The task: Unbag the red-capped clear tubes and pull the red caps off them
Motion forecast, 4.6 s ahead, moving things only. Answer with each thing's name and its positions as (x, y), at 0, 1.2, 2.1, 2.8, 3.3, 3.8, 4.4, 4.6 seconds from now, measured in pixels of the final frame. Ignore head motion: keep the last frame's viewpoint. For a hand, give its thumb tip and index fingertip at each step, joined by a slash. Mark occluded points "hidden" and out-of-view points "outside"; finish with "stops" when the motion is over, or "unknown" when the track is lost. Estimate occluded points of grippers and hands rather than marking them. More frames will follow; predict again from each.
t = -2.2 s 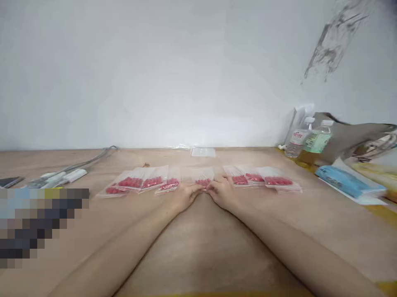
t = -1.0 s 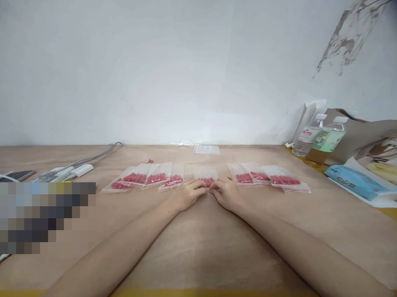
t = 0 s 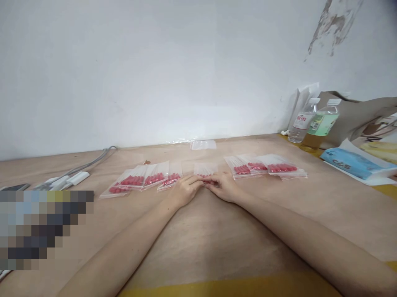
clear zip bag: (205, 173) (203, 176) (206, 184) stops
red-capped clear tubes: hidden hidden hidden hidden hidden (213, 178) (233, 151) (225, 163)
left hand: (202, 185)/(206, 185) (208, 198)/(203, 166) (204, 190)/(206, 178) (204, 192)/(205, 179) (204, 191)/(204, 178) (203, 191)/(201, 176) (202, 189)/(203, 176) (202, 190)/(205, 177)
right hand: (207, 185)/(204, 184) (213, 184)/(207, 183) (213, 195)/(216, 184) (209, 193)/(212, 184) (209, 185)/(208, 181) (214, 178)/(214, 175) (237, 150)/(236, 147) (226, 168)/(220, 167)

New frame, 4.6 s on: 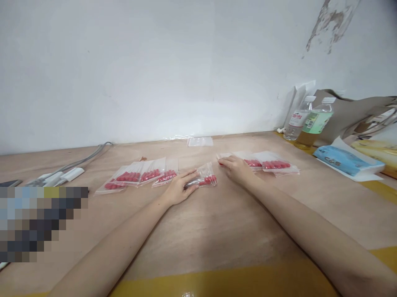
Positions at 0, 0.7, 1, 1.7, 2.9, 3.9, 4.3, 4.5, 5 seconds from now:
red-capped clear tubes: hidden hidden (206, 179) (214, 170) (216, 166) (216, 164) stops
red-capped clear tube: hidden hidden hidden (203, 183) (201, 182) (204, 164) (207, 165) (211, 164) (212, 165)
left hand: (198, 186)/(201, 173) (199, 185)/(203, 175) (199, 183)/(202, 173) (198, 184)/(201, 173) (197, 186)/(200, 173) (196, 171)/(199, 169) (209, 167)/(207, 163) (210, 167)/(209, 164) (211, 165)/(210, 166)
right hand: (222, 165)/(217, 163) (213, 176)/(210, 174) (209, 188)/(204, 183) (216, 173)/(215, 169) (216, 171)/(213, 167) (226, 151)/(228, 150) (216, 166)/(217, 166) (221, 166)/(222, 167) (224, 169)/(224, 171)

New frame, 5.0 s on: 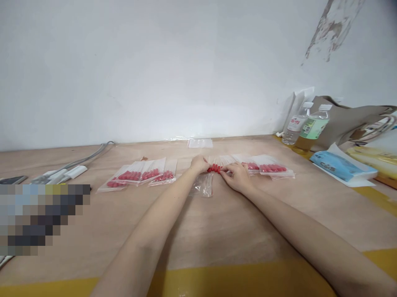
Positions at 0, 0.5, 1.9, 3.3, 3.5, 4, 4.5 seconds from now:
clear zip bag: (202, 186) (199, 187) (197, 188) (193, 190) (188, 184) (143, 172) (137, 173)
left hand: (210, 167)/(209, 167) (192, 191)/(197, 180) (195, 201)/(197, 185) (187, 191)/(183, 185) (180, 182)/(175, 184) (146, 169)/(143, 161) (166, 181)/(169, 182)
right hand: (222, 171)/(222, 173) (207, 186)/(201, 180) (208, 194)/(203, 181) (209, 191)/(200, 183) (210, 187)/(204, 182) (211, 187)/(208, 181) (211, 187)/(208, 184)

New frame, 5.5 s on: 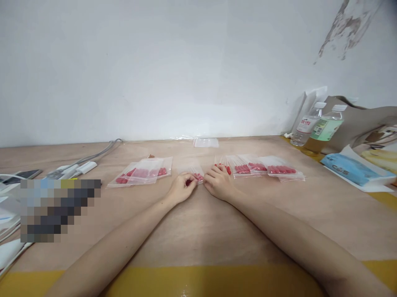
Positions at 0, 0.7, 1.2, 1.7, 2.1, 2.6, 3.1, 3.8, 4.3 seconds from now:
clear zip bag: (190, 173) (191, 176) (197, 189) (196, 188) (196, 187) (195, 187) (194, 184) (193, 184) (191, 182)
red-capped clear tubes: hidden hidden hidden hidden hidden (199, 183) (209, 176) (225, 149) (209, 167)
left hand: (197, 180)/(198, 184) (196, 180)/(198, 184) (190, 179)/(194, 174) (193, 194)/(198, 181) (194, 193)/(196, 181) (195, 196)/(195, 179) (192, 191)/(191, 178) (192, 190)/(191, 179) (190, 190)/(187, 179)
right hand: (205, 178)/(205, 182) (200, 182)/(201, 184) (211, 188)/(211, 191) (207, 198)/(206, 185) (205, 188)/(200, 184) (199, 188)/(198, 185) (209, 179)/(211, 177) (227, 152)/(225, 150) (209, 171)/(209, 172)

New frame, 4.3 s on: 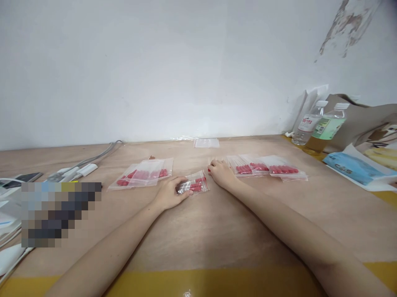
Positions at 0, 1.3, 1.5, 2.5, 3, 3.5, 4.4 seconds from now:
red-capped clear tubes: hidden hidden (198, 189) (209, 188) (213, 185) (228, 171) (217, 166)

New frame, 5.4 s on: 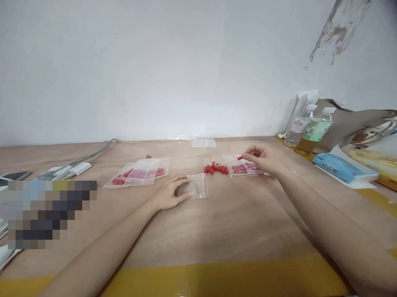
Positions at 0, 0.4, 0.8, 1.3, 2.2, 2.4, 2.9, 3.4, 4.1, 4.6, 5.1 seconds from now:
clear zip bag: (192, 186) (192, 187) (192, 187) (192, 186) (176, 174) (145, 170) (139, 171) stops
clear zip bag: (162, 167) (162, 167) (162, 167) (162, 167) (162, 167) (162, 167) (160, 166) (169, 167) (189, 177) stops
red-capped clear tube: (236, 159) (219, 161) (214, 164) (216, 164) stops
left hand: (190, 194)/(191, 180) (189, 195)/(191, 181) (190, 195)/(191, 181) (190, 195)/(191, 181) (167, 169)/(164, 171) (138, 165)/(133, 164) (160, 176)/(162, 174) (173, 174)/(175, 173) (195, 188)/(195, 192) stops
right hand: (241, 155)/(244, 156) (217, 161)/(220, 162) (214, 165)/(212, 165) (207, 180)/(202, 174) (212, 188)/(203, 185) (212, 188)/(204, 186) (212, 188)/(205, 187) (212, 188)/(205, 186) (206, 188)/(201, 190) (203, 189)/(198, 191) (200, 186)/(199, 189)

